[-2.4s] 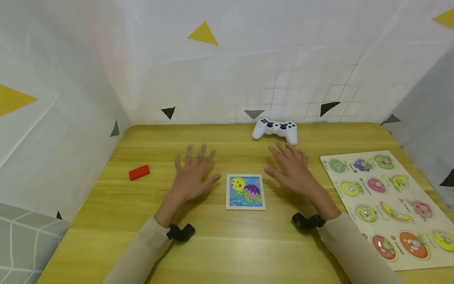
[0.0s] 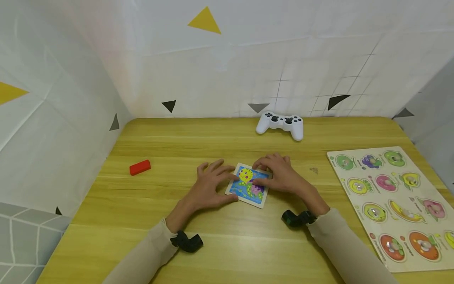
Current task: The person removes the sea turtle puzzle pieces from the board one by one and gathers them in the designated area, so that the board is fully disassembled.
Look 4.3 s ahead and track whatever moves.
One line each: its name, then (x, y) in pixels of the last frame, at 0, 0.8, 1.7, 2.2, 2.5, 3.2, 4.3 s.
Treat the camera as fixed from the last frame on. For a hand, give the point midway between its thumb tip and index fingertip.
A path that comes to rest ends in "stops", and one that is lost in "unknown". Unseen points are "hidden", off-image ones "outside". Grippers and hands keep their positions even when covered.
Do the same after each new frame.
right hand: (257, 176) (257, 177) (249, 173) (250, 173) (250, 173) (250, 173) (248, 169)

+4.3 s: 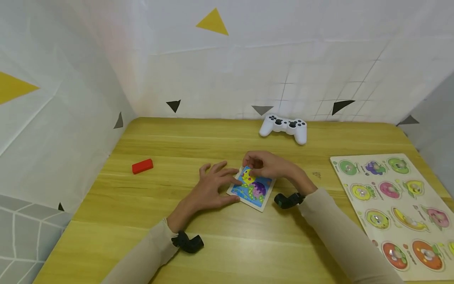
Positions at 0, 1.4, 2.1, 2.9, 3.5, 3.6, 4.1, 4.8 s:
yellow and blue turtle head corner piece: (247, 174) (250, 155) (244, 152) (236, 146) stops
right hand: (251, 171) (253, 156) (247, 152) (241, 144) (239, 143) (239, 143) (240, 143) (250, 150)

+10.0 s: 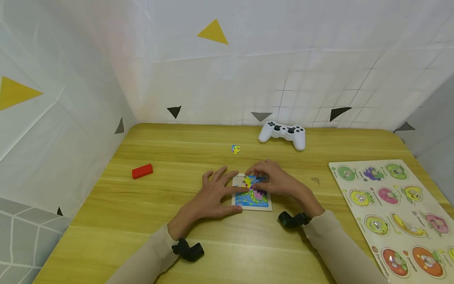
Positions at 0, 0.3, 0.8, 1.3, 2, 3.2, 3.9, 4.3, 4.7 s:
yellow and blue puzzle edge piece: (250, 180) (250, 181) (250, 180) (255, 170) (253, 158) (251, 152) stops
right hand: (254, 181) (253, 182) (254, 181) (260, 172) (258, 158) (256, 152) (255, 151) (257, 150) (262, 159)

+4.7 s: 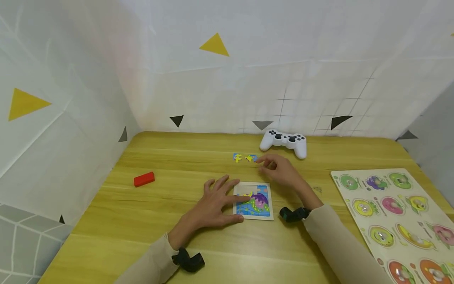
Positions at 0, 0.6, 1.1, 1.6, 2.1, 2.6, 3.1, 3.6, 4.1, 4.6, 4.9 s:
blue and purple puzzle corner piece: (262, 190) (262, 190) (262, 190) (262, 190) (263, 189) (262, 190) (263, 189) (265, 182) (270, 172) (267, 166) (267, 163)
right hand: (263, 166) (265, 195) (264, 196) (265, 196) (265, 191) (265, 191) (266, 189) (269, 181) (274, 171) (272, 165) (272, 163)

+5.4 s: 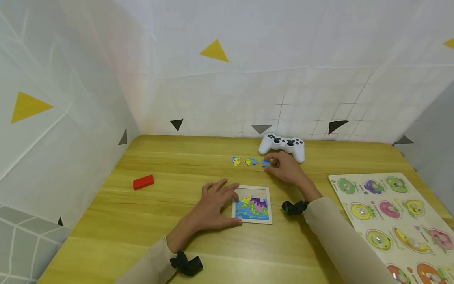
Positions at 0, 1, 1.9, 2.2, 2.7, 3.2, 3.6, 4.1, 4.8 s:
left hand: (244, 213) (244, 213) (246, 201) stops
right hand: (269, 164) (271, 164) (255, 192) (250, 202) stops

